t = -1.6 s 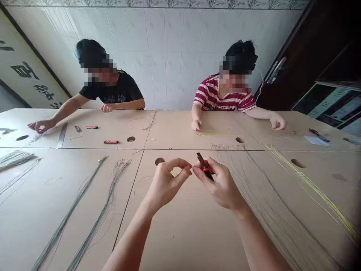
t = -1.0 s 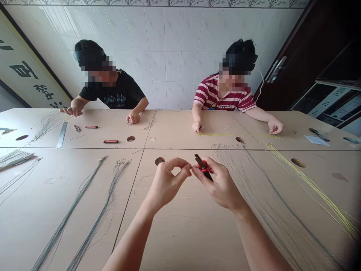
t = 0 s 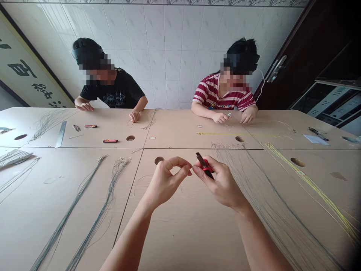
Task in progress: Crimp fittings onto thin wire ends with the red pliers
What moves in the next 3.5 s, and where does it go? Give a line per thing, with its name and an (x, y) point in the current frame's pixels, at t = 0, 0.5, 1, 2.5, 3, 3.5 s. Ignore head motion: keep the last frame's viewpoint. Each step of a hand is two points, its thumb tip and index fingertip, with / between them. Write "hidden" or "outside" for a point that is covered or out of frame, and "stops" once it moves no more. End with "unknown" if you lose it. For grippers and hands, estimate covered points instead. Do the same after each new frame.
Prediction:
red and black pliers: (205, 165) (205, 165) (200, 170) hidden hidden outside
thin gray wire: (135, 187) (136, 188) (135, 188) (248, 216) (238, 208) hidden
left hand: (189, 166)/(190, 175) (190, 166)/(192, 172) (190, 171)/(193, 174) (206, 123)/(208, 125) (210, 136)/(210, 137) unknown

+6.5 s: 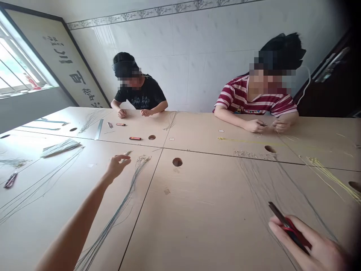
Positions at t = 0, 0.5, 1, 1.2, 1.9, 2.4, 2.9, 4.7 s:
red and black pliers: hidden (230, 209) (240, 215) (237, 213) (193, 183) (169, 163) (159, 166) (227, 114)
thin gray wire: hidden hidden hidden (98, 213) (98, 207) (98, 205) (112, 197) hidden
left hand: (131, 160)/(131, 159) (137, 156)/(135, 155) (140, 152)/(138, 152) (139, 150)/(139, 149) (144, 149)/(143, 149) (148, 155)/(151, 149) (147, 158)/(150, 152) (148, 188)/(137, 178)

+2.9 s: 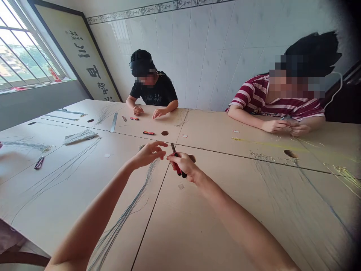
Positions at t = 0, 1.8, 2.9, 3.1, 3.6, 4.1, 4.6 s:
red and black pliers: (177, 160) (260, 111) (254, 162) (250, 162) (242, 163) (246, 165) (244, 167)
thin gray wire: (133, 184) hidden (221, 184) (220, 180) (215, 179) (218, 182) (221, 181)
left hand: (165, 151)/(167, 146) (162, 181)/(151, 170) (206, 166)/(207, 161) (233, 167)/(231, 163) (218, 158)/(216, 162) (223, 157)/(223, 164) (228, 165)/(232, 170)
right hand: (167, 157)/(170, 160) (249, 96)/(258, 101) (242, 157)/(242, 160) (238, 157)/(237, 160) (230, 157)/(231, 162) (231, 160)/(225, 156) (228, 166)/(226, 169)

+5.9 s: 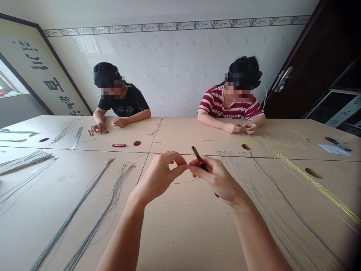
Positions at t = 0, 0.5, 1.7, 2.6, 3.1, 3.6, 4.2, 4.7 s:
red and black pliers: (201, 163) (202, 164) (204, 159) (204, 159) (200, 162) (208, 157) (204, 166) (210, 158)
thin gray wire: (182, 183) (182, 183) (185, 182) (187, 181) (187, 181) (188, 180) (195, 190) (195, 188)
left hand: (187, 165)/(186, 172) (188, 165)/(189, 172) (189, 155)/(189, 164) (192, 159)/(194, 165) (195, 158)/(193, 166) (190, 159)/(188, 167) (193, 168)/(191, 176) (195, 166)/(198, 168)
right hand: (189, 166)/(191, 170) (188, 166)/(192, 171) (193, 161)/(196, 166) (192, 160)/(197, 166) (191, 161)/(198, 168) (198, 159)/(198, 160) (193, 167)/(196, 173) (198, 161)/(201, 167)

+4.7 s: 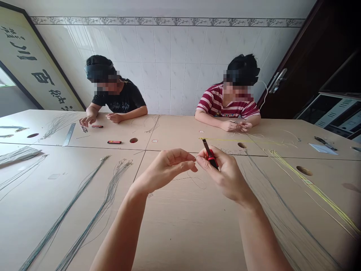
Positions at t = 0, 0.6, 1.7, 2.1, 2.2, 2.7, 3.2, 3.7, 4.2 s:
red and black pliers: (210, 155) (208, 157) (206, 160) (204, 161) stops
thin gray wire: (195, 184) (193, 192) (186, 211) (187, 212) stops
left hand: (195, 162)/(198, 165) (190, 158)/(189, 164) (189, 159)/(189, 160) (190, 159)/(187, 165) (190, 159)/(188, 165) (187, 160)/(191, 162) (189, 160)/(187, 166) stops

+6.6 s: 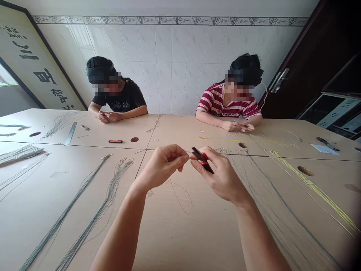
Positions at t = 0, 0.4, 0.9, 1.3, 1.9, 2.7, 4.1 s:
red and black pliers: (202, 160) (202, 160) (203, 160) (205, 161) (211, 157) (207, 174) (216, 158)
thin gray wire: (189, 214) (189, 215) (188, 215) (185, 218) (181, 152) (167, 157) (180, 168)
left hand: (189, 157)/(187, 163) (190, 158)/(187, 164) (188, 159)/(189, 164) (191, 166)/(197, 154) (155, 146)/(160, 174) (123, 123)/(138, 117) (168, 182)/(187, 227)
right hand: (194, 160)/(194, 163) (193, 160)/(196, 165) (196, 162)/(200, 167) (199, 162)/(202, 167) (203, 157)/(208, 164) (203, 175)/(204, 180) (206, 156)/(210, 163)

